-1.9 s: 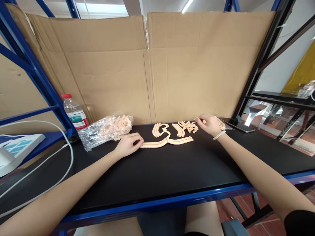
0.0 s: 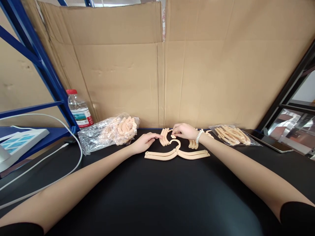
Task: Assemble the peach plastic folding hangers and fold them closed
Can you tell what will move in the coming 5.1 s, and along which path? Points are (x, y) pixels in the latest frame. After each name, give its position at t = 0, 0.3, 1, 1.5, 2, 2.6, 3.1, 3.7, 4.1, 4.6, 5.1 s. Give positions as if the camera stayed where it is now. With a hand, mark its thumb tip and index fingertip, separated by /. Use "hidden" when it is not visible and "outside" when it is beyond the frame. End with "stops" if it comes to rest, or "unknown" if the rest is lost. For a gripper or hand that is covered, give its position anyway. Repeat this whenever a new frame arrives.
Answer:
peach plastic hanger hook: (174, 133) (175, 127) (187, 135) (180, 140) (190, 150) (188, 142) (185, 143) (185, 145) (188, 144) (184, 146) (179, 143)
peach plastic hanger arm: (161, 138) (161, 138) (158, 136) (155, 136) (160, 158) (160, 155) (161, 158) (162, 157) (161, 155) (161, 154) (155, 150)
left hand: (155, 139)/(163, 139) (156, 140)/(163, 141) (158, 140)/(159, 144) (152, 139)/(155, 132) (170, 159)/(165, 159) (170, 159)/(166, 160) (171, 163)/(168, 162) (171, 162)/(169, 162) (172, 160)/(167, 160) (177, 166)/(173, 160) (174, 158)/(174, 157)
right hand: (171, 135)/(173, 135) (176, 126)/(174, 128) (190, 137)/(185, 134) (186, 153)/(186, 150) (183, 157)/(182, 153) (183, 156)/(182, 158) (182, 156)/(180, 159) (180, 159)/(178, 162) (180, 158)/(180, 160) (180, 157)/(178, 159) (192, 139)/(191, 139)

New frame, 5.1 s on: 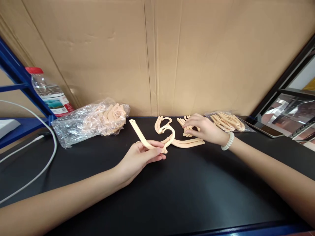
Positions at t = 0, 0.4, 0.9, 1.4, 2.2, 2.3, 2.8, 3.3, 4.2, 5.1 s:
peach plastic hanger hook: (172, 130) (172, 129) (172, 130) (170, 130) (163, 140) (163, 140) (162, 142) (165, 141) (158, 130) (178, 132)
peach plastic hanger arm: (144, 140) (143, 139) (142, 140) (142, 142) (141, 146) (141, 147) (142, 147) (142, 146) (142, 143) (157, 151)
peach plastic hanger arm: (183, 125) (182, 123) (183, 122) (177, 123) (186, 131) (186, 131) (185, 132) (184, 134) (184, 131) (194, 150)
left hand: (166, 148)/(166, 147) (166, 146)/(166, 144) (166, 149)/(165, 146) (167, 152)/(164, 147) (169, 155)/(166, 152) (170, 156)/(166, 154) (169, 158)/(168, 155) (170, 158)/(166, 160) (168, 151)/(164, 150) (149, 149)/(147, 148)
right hand: (187, 126)/(186, 126) (183, 132)/(182, 136) (183, 127)/(182, 131) (185, 124)/(181, 127) (174, 147)/(171, 141) (174, 147)/(171, 141) (173, 147)/(169, 145) (172, 151)/(168, 148) (171, 151)/(171, 146) (201, 149)/(204, 145)

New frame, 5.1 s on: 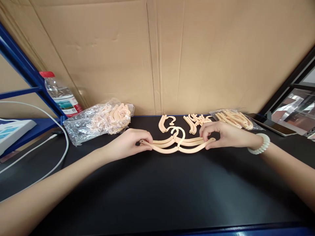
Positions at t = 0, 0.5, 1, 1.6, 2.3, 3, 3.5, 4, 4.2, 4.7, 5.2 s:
left hand: (153, 148)/(151, 147) (151, 147)/(148, 150) (150, 145)/(150, 145) (149, 144)/(151, 144) (150, 144)/(152, 144) (151, 144)/(154, 143) (149, 140)/(152, 138) (148, 139)/(152, 138) (148, 139)/(151, 138) (148, 138)/(150, 137) (162, 119)/(160, 117)
right hand: (205, 148)/(208, 144) (202, 147)/(205, 145) (202, 143)/(204, 142) (202, 143)/(206, 142) (203, 143)/(204, 139) (202, 133)/(203, 135) (205, 127)/(206, 129) (205, 126)/(206, 129) (206, 127)/(206, 130) (206, 127)/(206, 129) (179, 120)/(174, 120)

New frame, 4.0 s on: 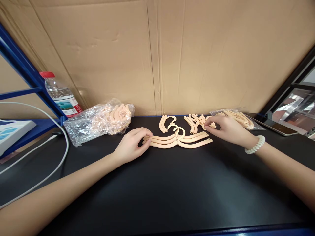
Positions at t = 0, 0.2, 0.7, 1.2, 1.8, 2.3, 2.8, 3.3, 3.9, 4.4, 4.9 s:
peach plastic hanger hook: (173, 117) (173, 117) (173, 117) (172, 117) (171, 111) (186, 108) (190, 129) (196, 133) (192, 131) stops
peach plastic hanger arm: (161, 125) (161, 125) (161, 125) (161, 125) (157, 120) (154, 127) (161, 142) (160, 144) (161, 149) (162, 154) (162, 151)
left hand: (149, 139)/(152, 138) (149, 140)/(152, 138) (148, 138)/(151, 137) (162, 119)/(161, 117) (161, 118)/(160, 114) (162, 128)/(160, 124) (166, 148)/(164, 147) (167, 150)/(165, 148) (168, 154)/(166, 153) (170, 157)/(169, 158) (171, 157)/(169, 157)
right hand: (206, 126)/(207, 129) (207, 127)/(207, 130) (207, 127)/(207, 129) (180, 120)/(174, 120) (169, 112)/(171, 112) (191, 121)/(185, 118) (185, 147)/(192, 139) (185, 150)/(187, 153) (186, 150)/(181, 150) stops

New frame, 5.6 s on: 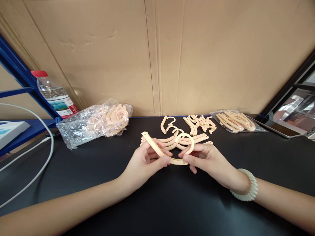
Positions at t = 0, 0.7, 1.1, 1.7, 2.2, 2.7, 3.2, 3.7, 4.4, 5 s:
peach plastic hanger hook: (190, 138) (185, 135) (196, 143) (195, 142) (183, 124) (168, 115) (162, 134) (176, 134) (182, 138) (176, 138)
peach plastic hanger arm: (159, 151) (156, 151) (154, 150) (154, 148) (148, 143) (151, 142) (152, 144) (162, 137) (152, 151) (160, 141)
peach plastic hanger arm: (190, 125) (190, 125) (189, 124) (193, 125) (189, 123) (187, 126) (193, 119) (185, 124) (181, 127) (183, 132)
left hand: (171, 159)/(164, 150) (174, 159)/(168, 156) (173, 156)/(167, 154) (172, 154)/(166, 153) (160, 144)/(159, 143) (161, 143)/(160, 142) (171, 152)/(166, 153) (175, 156)/(170, 158) (180, 165)/(174, 164) (177, 162)/(177, 164)
right hand: (181, 157)/(179, 159) (193, 132)/(190, 133) (190, 131)/(188, 134) (192, 127)/(188, 128) (190, 122)/(186, 124) (187, 133)/(186, 136) (203, 113)/(198, 112) (189, 141)/(183, 144) (184, 150)/(181, 149) (184, 151)/(182, 147)

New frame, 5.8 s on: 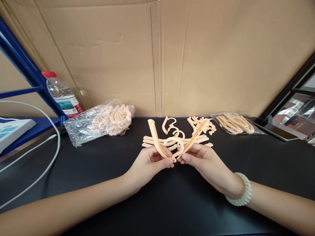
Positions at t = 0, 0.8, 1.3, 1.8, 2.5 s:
peach plastic hanger hook: (177, 140) (163, 144) (167, 152) (165, 145) (173, 127)
peach plastic hanger arm: (157, 144) (153, 146) (153, 146) (151, 145) (145, 143)
peach plastic hanger arm: (192, 140) (192, 145) (189, 144) (184, 142) (191, 151)
left hand: (177, 162)/(173, 160) (176, 163)/(173, 159) (177, 165)/(175, 163) (176, 161)/(169, 159) (163, 145)/(159, 148)
right hand: (180, 156)/(178, 153) (178, 159)/(175, 156) (178, 159)/(173, 157) (175, 163)/(173, 159) (196, 154)/(197, 149)

